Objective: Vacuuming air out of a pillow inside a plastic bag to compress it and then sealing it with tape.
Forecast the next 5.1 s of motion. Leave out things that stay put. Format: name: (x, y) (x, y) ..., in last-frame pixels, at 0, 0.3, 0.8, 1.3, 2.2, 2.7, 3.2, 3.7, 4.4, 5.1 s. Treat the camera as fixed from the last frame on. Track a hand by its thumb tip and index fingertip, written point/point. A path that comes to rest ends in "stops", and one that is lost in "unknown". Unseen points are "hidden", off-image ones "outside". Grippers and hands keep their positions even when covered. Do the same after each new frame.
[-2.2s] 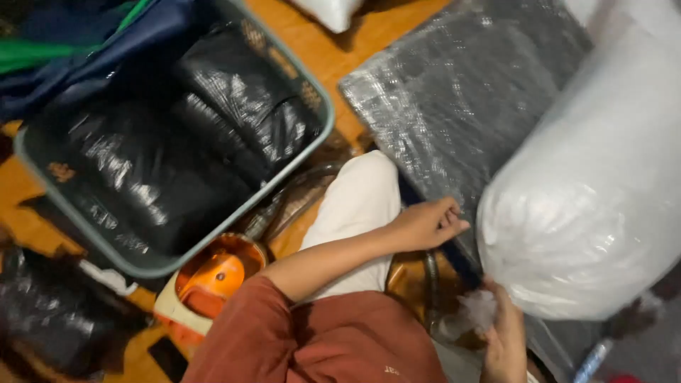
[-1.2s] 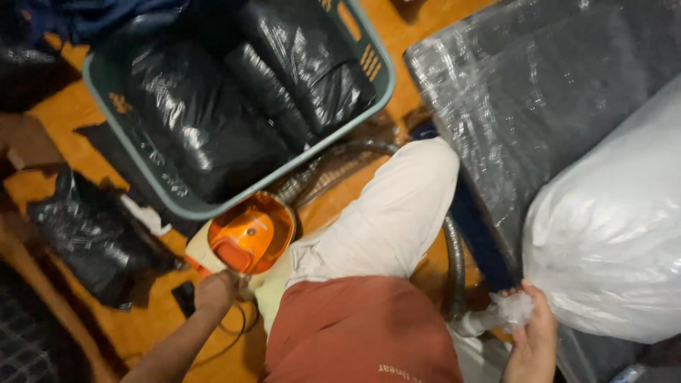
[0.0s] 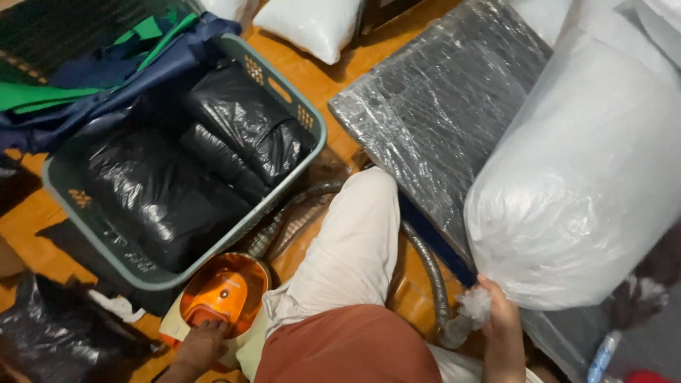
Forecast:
white pillow in clear plastic bag: (575, 176) (584, 177) (600, 199) (581, 206) (588, 197) (583, 199) (586, 197) (583, 198) stops
gray vacuum hose with nozzle: (455, 331) (456, 325) (468, 338) (457, 337) stops
right hand: (487, 282)/(481, 280) (477, 273)/(479, 277) (482, 279)/(492, 276) (466, 280)/(477, 277) (478, 284)/(471, 274) (478, 283)/(474, 272) (477, 283)/(475, 270) (477, 283)/(476, 269) (475, 282)/(471, 270) (473, 281)/(469, 273)

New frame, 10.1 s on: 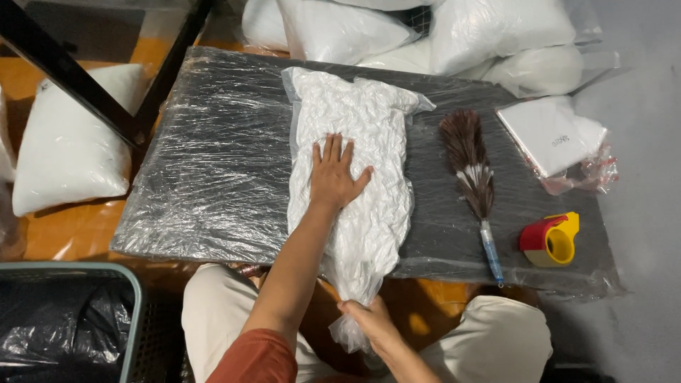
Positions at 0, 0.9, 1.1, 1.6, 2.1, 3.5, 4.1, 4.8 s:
left hand: (370, 167)/(348, 141) (369, 167)/(348, 141) (369, 167)/(348, 141) (369, 167)/(348, 142) (368, 167)/(348, 141) (340, 211)/(321, 182) (421, 230)/(400, 189) (402, 212)/(391, 185)
right hand: (344, 307)/(349, 301) (344, 306)/(344, 301) (343, 306)/(347, 301) (344, 306)/(346, 301) (344, 310)/(349, 297) (338, 304)/(351, 291) (343, 296)/(347, 285) (345, 306)/(352, 291)

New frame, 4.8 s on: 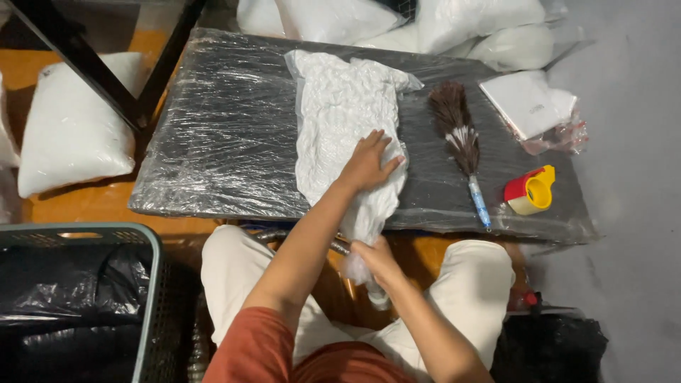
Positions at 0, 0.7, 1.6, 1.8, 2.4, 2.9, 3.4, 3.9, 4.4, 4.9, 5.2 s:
white pillow in clear plastic bag: (349, 138) (347, 174) (337, 168) (337, 163) (339, 166) (342, 163) (347, 163) (353, 157) (351, 154) (348, 156) (350, 146)
left hand: (399, 158)/(388, 139) (370, 93)/(356, 74) (375, 76)/(349, 83) (372, 69)/(345, 65) (340, 71)/(317, 83) (344, 92)/(320, 75) (383, 168)/(360, 132) (328, 162)/(294, 145) (316, 185)/(310, 179) (359, 191)/(324, 160) (397, 203)/(373, 161)
right hand: (349, 248)/(355, 240) (339, 295)/(339, 275) (325, 298)/(331, 277) (326, 296)/(331, 272) (330, 297)/(336, 272) (336, 294)/(338, 275) (346, 282)/(344, 272) (359, 270)/(356, 259) (358, 260)/(357, 248) (354, 264)/(354, 256) (358, 257)/(355, 252)

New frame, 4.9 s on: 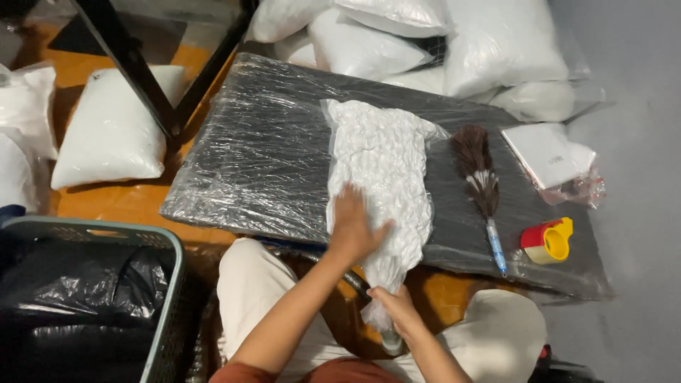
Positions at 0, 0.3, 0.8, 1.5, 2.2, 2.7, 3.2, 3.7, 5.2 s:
white pillow in clear plastic bag: (381, 186) (382, 175) (382, 172) (383, 174) (384, 184) (383, 182) (382, 177) (380, 170) (385, 171)
gray vacuum hose with nozzle: (392, 340) (393, 332) (388, 330) (388, 333) (385, 337) (385, 336) (388, 329) (384, 325) (389, 320)
left hand: (391, 222)/(359, 188) (424, 237)/(403, 193) (423, 235)/(403, 192) (423, 235)/(403, 193) (389, 208)/(364, 182) (359, 208)/(345, 218) (357, 207)/(338, 210) (430, 233)/(411, 192) (355, 186)/(349, 192)
right hand: (375, 293)/(374, 283) (379, 286)/(375, 279) (374, 280)/(373, 274) (375, 285)/(372, 282) (375, 285)/(376, 279) (371, 284)/(377, 271) (367, 282)/(374, 271) (371, 276)/(368, 273) (370, 255)/(377, 258)

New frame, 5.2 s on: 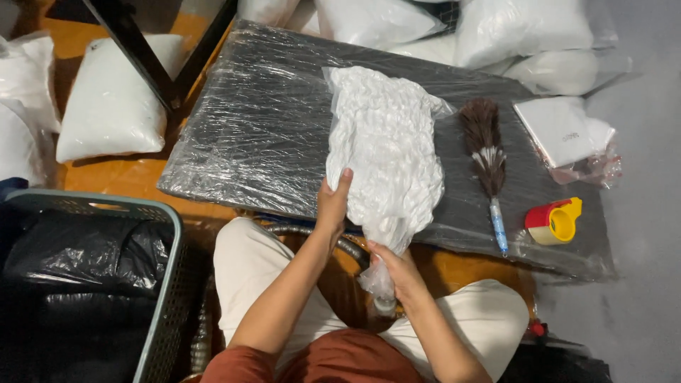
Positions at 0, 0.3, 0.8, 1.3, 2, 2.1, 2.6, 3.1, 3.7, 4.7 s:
white pillow in clear plastic bag: (385, 152) (381, 148) (377, 140) (377, 150) (375, 148) (375, 150) (376, 148) (391, 136) (398, 143) (389, 146)
gray vacuum hose with nozzle: (384, 304) (372, 305) (365, 304) (366, 289) (364, 276) (364, 278) (364, 287) (382, 300) (351, 289) (365, 254)
left hand: (353, 167)/(347, 174) (346, 193)/(339, 197) (342, 248)/(375, 260) (395, 277)/(375, 281) (381, 288)/(371, 277) (379, 289)/(372, 287) (377, 299)/(370, 301) (378, 331)/(368, 319) (357, 296)/(359, 298) (341, 244)/(350, 248)
right hand: (367, 239)/(374, 242) (363, 239)/(364, 247) (365, 233)/(366, 249) (368, 217)/(366, 227) (370, 200)/(361, 209) (371, 199)/(361, 210) (374, 202)/(364, 214) (413, 181)/(395, 184) (428, 206)/(431, 211) (402, 231)/(409, 227)

